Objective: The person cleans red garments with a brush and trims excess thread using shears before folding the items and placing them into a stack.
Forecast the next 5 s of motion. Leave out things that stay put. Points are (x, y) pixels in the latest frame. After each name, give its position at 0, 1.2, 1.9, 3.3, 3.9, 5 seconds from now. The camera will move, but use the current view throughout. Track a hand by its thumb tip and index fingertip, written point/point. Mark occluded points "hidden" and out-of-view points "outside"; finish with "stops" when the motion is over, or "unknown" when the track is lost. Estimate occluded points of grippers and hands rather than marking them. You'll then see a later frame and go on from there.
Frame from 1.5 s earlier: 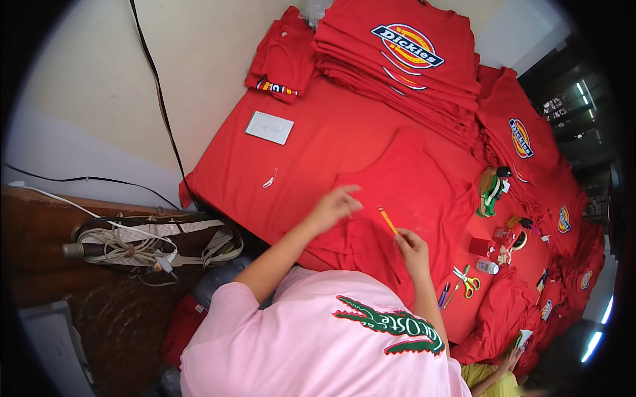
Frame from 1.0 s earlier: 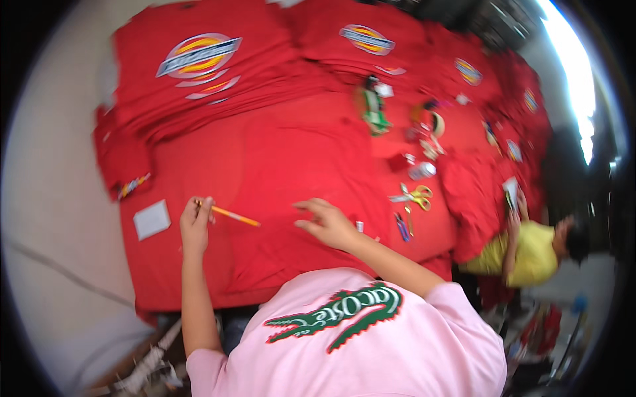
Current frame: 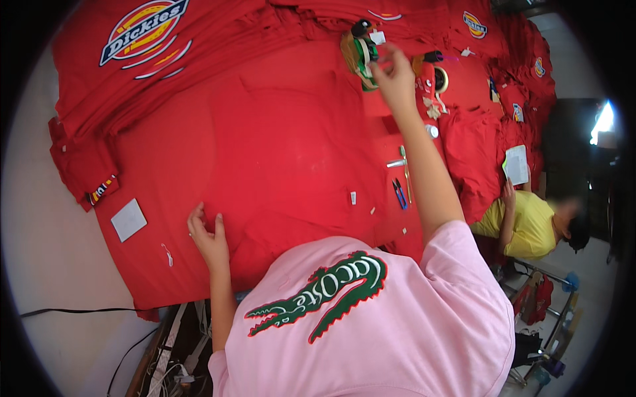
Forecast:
red sleeveless shirt: (293, 169) (370, 315) (344, 307) (318, 216) (316, 223) (316, 223)
left hand: (218, 215)/(202, 204) (316, 307)/(314, 294) (308, 320)/(302, 316) (328, 249)/(334, 227) (210, 218)/(188, 201) (230, 212)/(229, 207)
right hand: (370, 66)/(383, 47) (395, 285)/(387, 276) (370, 300)/(365, 297) (394, 187)/(392, 177) (338, 209)/(340, 182) (406, 171)/(411, 166)

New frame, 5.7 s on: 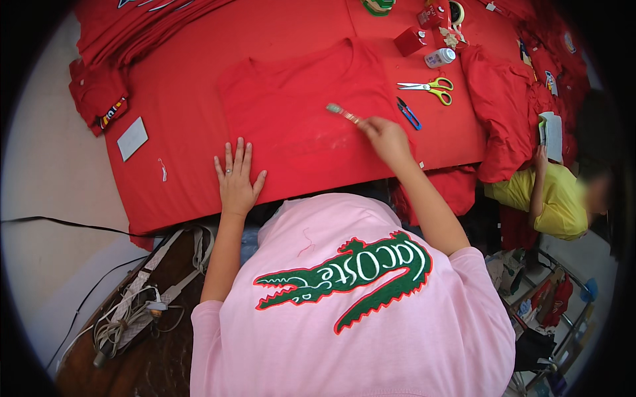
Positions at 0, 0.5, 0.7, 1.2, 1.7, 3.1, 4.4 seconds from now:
toothbrush with green bristles: (352, 118) (371, 105) (325, 160) (350, 136) (387, 126) (356, 134) (302, 152)
right hand: (361, 124)/(368, 126) (372, 115)/(375, 123) (337, 158)/(341, 157) (358, 144)/(364, 149) (390, 138)/(392, 145) (367, 142)/(379, 142) (311, 146)/(315, 147)

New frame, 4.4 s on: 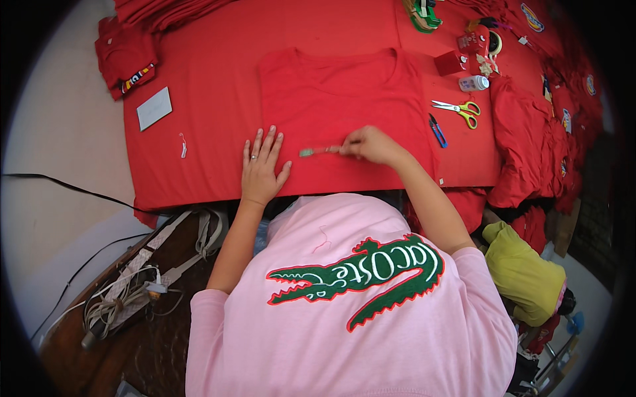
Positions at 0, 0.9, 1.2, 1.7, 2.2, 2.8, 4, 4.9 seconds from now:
toothbrush with green bristles: (330, 150) (359, 147) (377, 140) (352, 147) (339, 88) (333, 115) (367, 165) (356, 148)
right hand: (342, 146)/(345, 147) (371, 155)/(375, 158) (384, 150)/(385, 153) (377, 143)/(383, 146) (349, 99)/(353, 101) (348, 118)/(352, 120) (387, 165)/(386, 167) (373, 148)/(371, 150)

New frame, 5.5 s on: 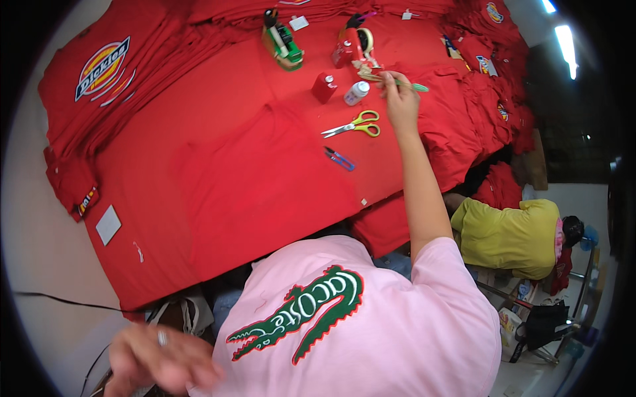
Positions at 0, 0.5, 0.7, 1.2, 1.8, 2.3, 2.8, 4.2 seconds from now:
red sleeveless shirt: (263, 189) (263, 189) (263, 189) (263, 189) (251, 206) (236, 214) (236, 214) (269, 203)
toothbrush with green bristles: (400, 83) (328, 10) outside hidden hidden hidden hidden hidden
right hand: (389, 78)/(388, 77) (324, 10)/(323, 13) outside (277, 60)/(264, 46) (303, 201)/(296, 194) (319, 384)/outside (398, 369)/(250, 361) (342, 205)/(344, 199)

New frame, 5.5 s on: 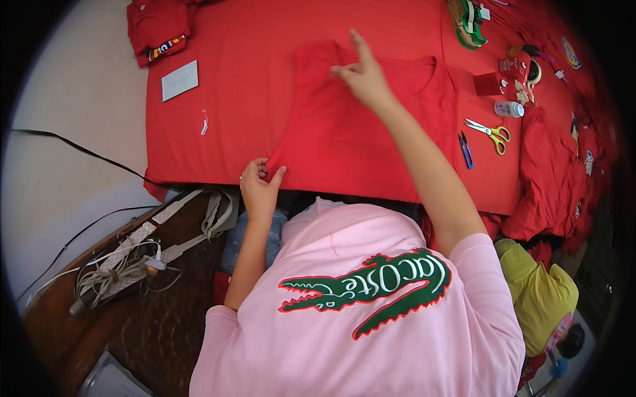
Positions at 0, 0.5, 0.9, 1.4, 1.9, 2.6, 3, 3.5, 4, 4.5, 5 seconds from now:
red sleeveless shirt: (363, 129) (387, 143) (391, 141) (387, 168) (357, 72) (355, 77) (350, 83) (349, 71) (374, 77) (366, 88) (379, 59)
left hand: (283, 168)/(266, 162) (325, 200)/(328, 181) (315, 191)/(308, 175) (228, 171)/(231, 152) outside (260, 150)/(253, 137) (287, 193)/(284, 193) (345, 177)/(344, 150) (260, 126)/(266, 101) (279, 147)/(272, 128) (355, 122)/(349, 126)
right hand: (333, 70)/(350, 37) (437, 86)/(442, 74) (459, 174)/(465, 169) (499, 193)/(503, 177) (508, 41)/(512, 34) (448, 168)/(447, 155) (445, 163)/(445, 154) (407, 152)/(404, 140) (490, 131)/(492, 124) (430, 159)/(428, 139) (358, 113)/(364, 70)

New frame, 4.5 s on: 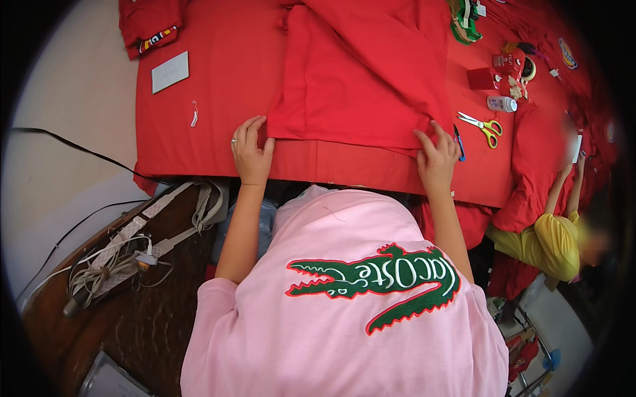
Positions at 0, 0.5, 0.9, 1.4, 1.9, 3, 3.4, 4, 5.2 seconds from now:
red sleeveless shirt: (360, 79) (376, 51) (324, 68) (367, 95) (365, 136) (556, 231) (401, 274) (430, 332) (362, 43)
left hand: (270, 137)/(264, 118) (349, 112)/(342, 116) (291, 115)/(241, 48) (313, 102)/(319, 90) (357, 83)/(444, 100) unknown
right hand: (423, 151)/(421, 131) (352, 103)/(360, 60) (368, 71)/(361, 80) (506, 122)/(482, 62) (403, 171)/(375, 154) (561, 340)/(568, 349) (483, 294)/(491, 279) (516, 359)/(518, 361) (462, 152)/(461, 144)

